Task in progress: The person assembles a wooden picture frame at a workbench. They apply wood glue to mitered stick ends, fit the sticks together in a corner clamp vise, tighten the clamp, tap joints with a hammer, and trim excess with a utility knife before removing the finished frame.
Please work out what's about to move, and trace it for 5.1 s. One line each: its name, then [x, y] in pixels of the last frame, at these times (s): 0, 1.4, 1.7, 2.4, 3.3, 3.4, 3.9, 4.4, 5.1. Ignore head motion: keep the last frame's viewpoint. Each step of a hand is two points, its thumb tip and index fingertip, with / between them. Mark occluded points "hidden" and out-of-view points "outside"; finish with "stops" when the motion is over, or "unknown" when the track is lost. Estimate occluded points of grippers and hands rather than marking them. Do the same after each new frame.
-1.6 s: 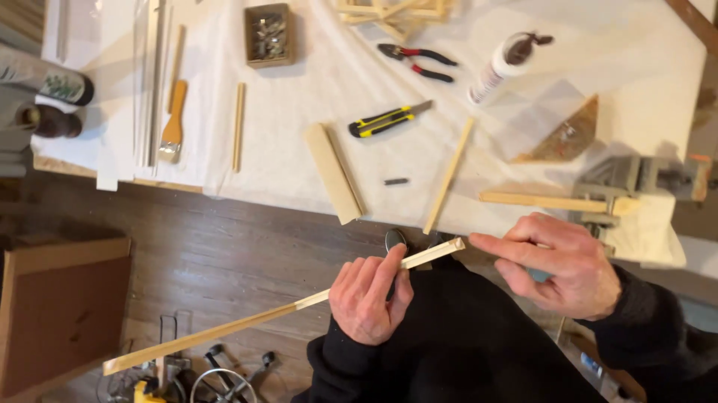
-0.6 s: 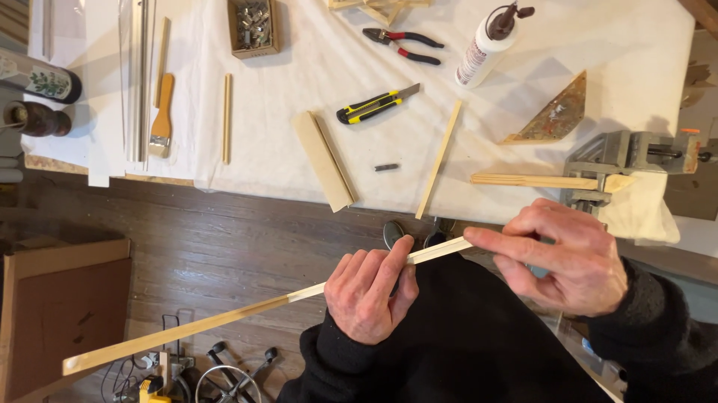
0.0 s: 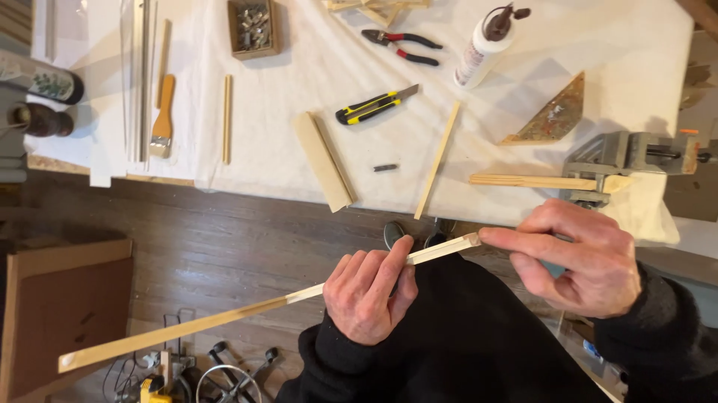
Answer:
L-shaped wooden frame half: [287, 299] [287, 300] [290, 300] [371, 272] [344, 276] [340, 278] [337, 276] [337, 274] [504, 201]
left hand: [406, 262]/[403, 233] [410, 263]/[408, 234] [410, 264]/[409, 236] [251, 311]/[286, 261] [413, 277]/[443, 232] [411, 278]/[442, 234] [408, 278]/[439, 231] [409, 275]/[439, 228] [546, 293]/[586, 287]
right hand: [511, 250]/[484, 234] [518, 259]/[490, 244] [529, 253]/[505, 239] [465, 215]/[459, 150] [552, 245]/[543, 229] [539, 252]/[523, 239] [533, 245]/[516, 232] [517, 266]/[496, 248] [542, 228]/[541, 173]

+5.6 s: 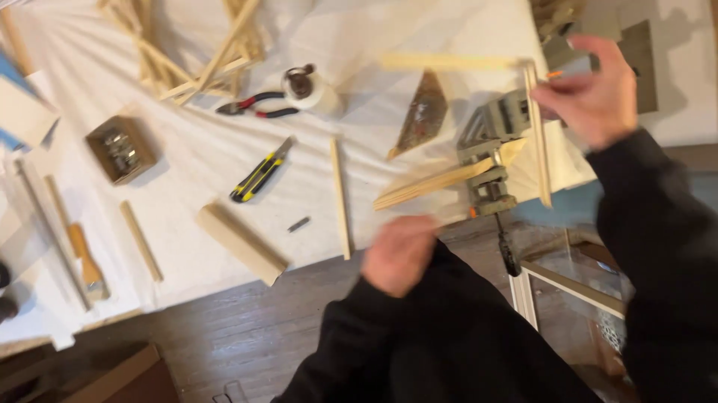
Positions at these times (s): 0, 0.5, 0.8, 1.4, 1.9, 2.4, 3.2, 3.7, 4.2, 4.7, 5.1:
L-shaped wooden frame half: [528, 67] outside outside [184, 272] stops
L-shaped wooden frame half: [341, 198] [341, 198] [341, 198] [341, 198] [329, 215] outside outside stops
white glue bottle: [311, 93] [311, 93] [311, 93] [311, 93] [311, 93] [292, 149] [319, 186] [330, 182] [337, 214] [328, 203] [333, 198]
left hand: [424, 242]/[429, 224] [287, 203]/[274, 193] [277, 191]/[264, 180] [298, 144]/[272, 130] [332, 222]/[321, 208] [200, 380]/[189, 363] [270, 349]/[244, 338] [269, 350]/[243, 340] [273, 353]/[244, 342] stops
right hand: [536, 94]/[568, 46] [489, 49]/[506, 10] [477, 50]/[493, 19] [484, 135]/[464, 138] [331, 99]/[276, 112] [304, 131]/[272, 129] [313, 218]/[329, 158] [322, 212]/[363, 115] [354, 246]/[333, 181] [324, 249]/[333, 152] [326, 240]/[340, 150]

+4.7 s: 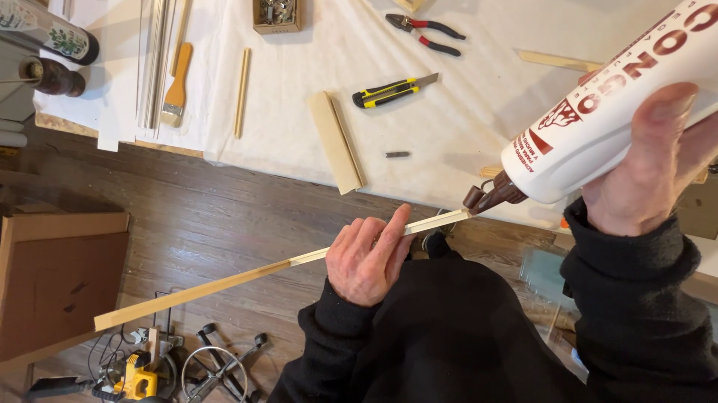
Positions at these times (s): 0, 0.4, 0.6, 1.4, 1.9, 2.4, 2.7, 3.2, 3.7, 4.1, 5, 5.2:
L-shaped wooden frame half: [291, 262] [291, 261] [292, 263] [370, 229] [364, 235] [261, 323] [237, 332] [247, 278] [272, 269] [271, 268] [263, 271] [278, 262]
white glue bottle: [611, 106] [613, 107] [617, 100] [421, 109] [456, 65] [393, 15] [377, 21] [365, 35] stops
left hand: [407, 232]/[404, 203] [409, 233]/[406, 204] [412, 232]/[409, 204] [470, 230]/[461, 235] [463, 224]/[469, 201] [357, 255]/[344, 236] [333, 258]/[318, 237] [360, 241]/[353, 215] [388, 240]/[385, 211] [391, 239]/[386, 208] [380, 240]/[375, 209] [372, 246]/[370, 212]
right hand: [643, 124]/[664, 61] [648, 119]/[669, 62] [668, 107]/[681, 56] [457, 108]/[444, 64] [454, 51]/[463, 14] [366, 47]/[346, 31] [356, 63]/[347, 55] [455, 218]/[431, 200] [492, 227]/[469, 208] [478, 228]/[458, 207] [514, 225]/[495, 212] [512, 197]/[502, 174]

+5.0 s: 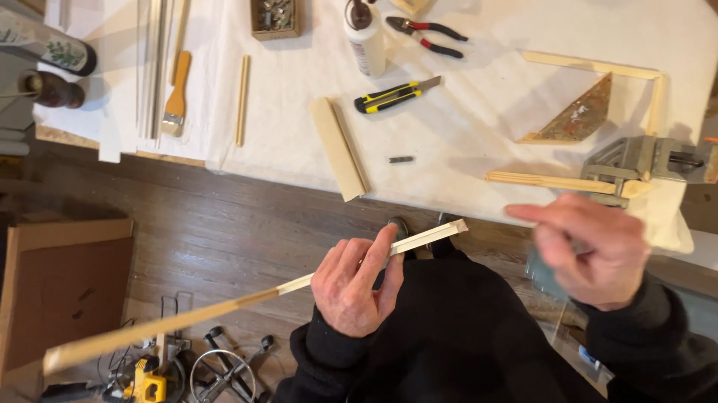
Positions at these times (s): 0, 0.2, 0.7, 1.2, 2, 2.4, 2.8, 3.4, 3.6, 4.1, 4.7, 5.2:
L-shaped wooden frame half: [278, 290] [294, 279] [385, 285] [372, 286] [343, 286] [343, 288] [341, 284] [527, 194] [535, 169] [466, 157] [481, 167] [478, 156]
left hand: [394, 252]/[388, 223] [386, 259]/[384, 227] [251, 280]/[292, 225] [458, 270]/[456, 221] [430, 272]/[468, 237] [430, 274]/[469, 240] [429, 272]/[471, 238] [565, 173]/[575, 115] [581, 69]/[580, 32] [504, 71]/[507, 59] [503, 101]/[496, 71] [544, 146]/[549, 113]
right hand: [531, 234]/[510, 221] [527, 205]/[516, 182] [514, 209]/[510, 143] [470, 252]/[510, 170] [558, 250]/[544, 236] [555, 254]/[540, 235] [531, 300]/[515, 283] [680, 258]/outside outside [709, 284]/[688, 277] [638, 125]/[606, 115] [588, 150]/[575, 120]

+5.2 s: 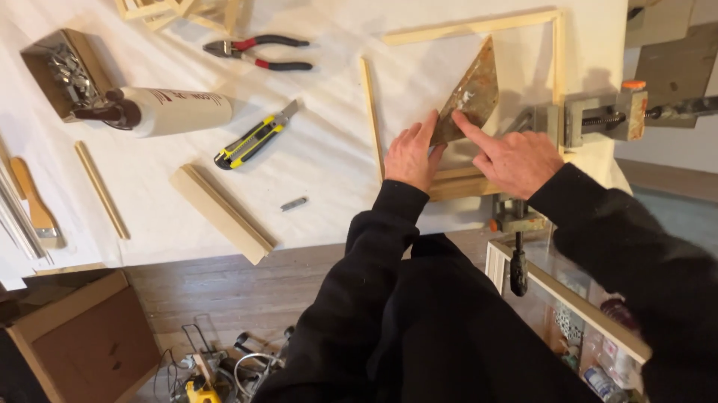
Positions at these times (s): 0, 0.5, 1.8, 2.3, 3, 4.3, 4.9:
yellow and black utility knife: [250, 140] [250, 140] [574, 237] [563, 212] [574, 205] [550, 259] [291, 182]
left hand: [441, 149]/[433, 111] [298, 156]/[274, 125] [614, 241]/[598, 215] [534, 190]/[546, 172] [536, 189]/[547, 172] [451, 282]/[446, 281] [246, 378]/[257, 374]
right hand: [483, 152]/[461, 115] [531, 183]/[521, 151] [606, 216]/[621, 184] [582, 186]/[588, 161] [584, 177]/[586, 156] [508, 272]/[502, 245] [295, 199]/[282, 183]

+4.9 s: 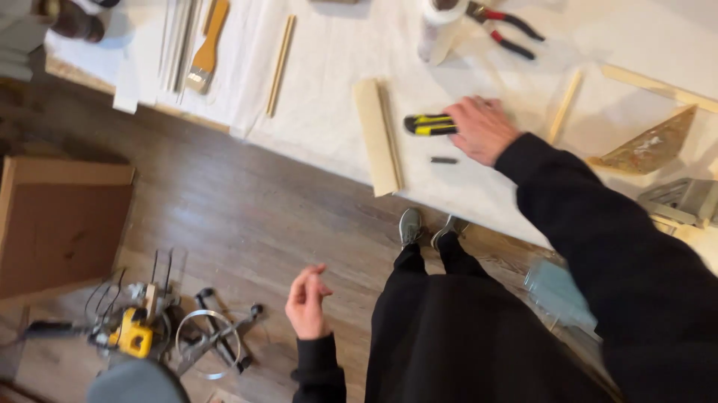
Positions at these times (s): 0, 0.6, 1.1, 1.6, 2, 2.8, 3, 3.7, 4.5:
L-shaped wooden frame half: [679, 95] [679, 95] outside [710, 78] [707, 76] outside [716, 77] outside outside
yellow and black utility knife: [440, 124] [431, 87] stops
paint-stained triangular plate: [653, 147] [653, 147] [667, 122] [702, 154] [689, 154] [678, 158] [679, 157] [671, 161] [647, 174]
left hand: [303, 280]/[315, 283] [596, 188]/[598, 170] [632, 157]/[629, 143] [681, 173]/[669, 164] [677, 176]/[664, 165] [677, 173]/[665, 159] [678, 175]/[673, 159] [678, 180]/[671, 167] [662, 195]/[677, 155]
right hand: [452, 134]/[448, 115] outside outside outside outside outside outside outside outside

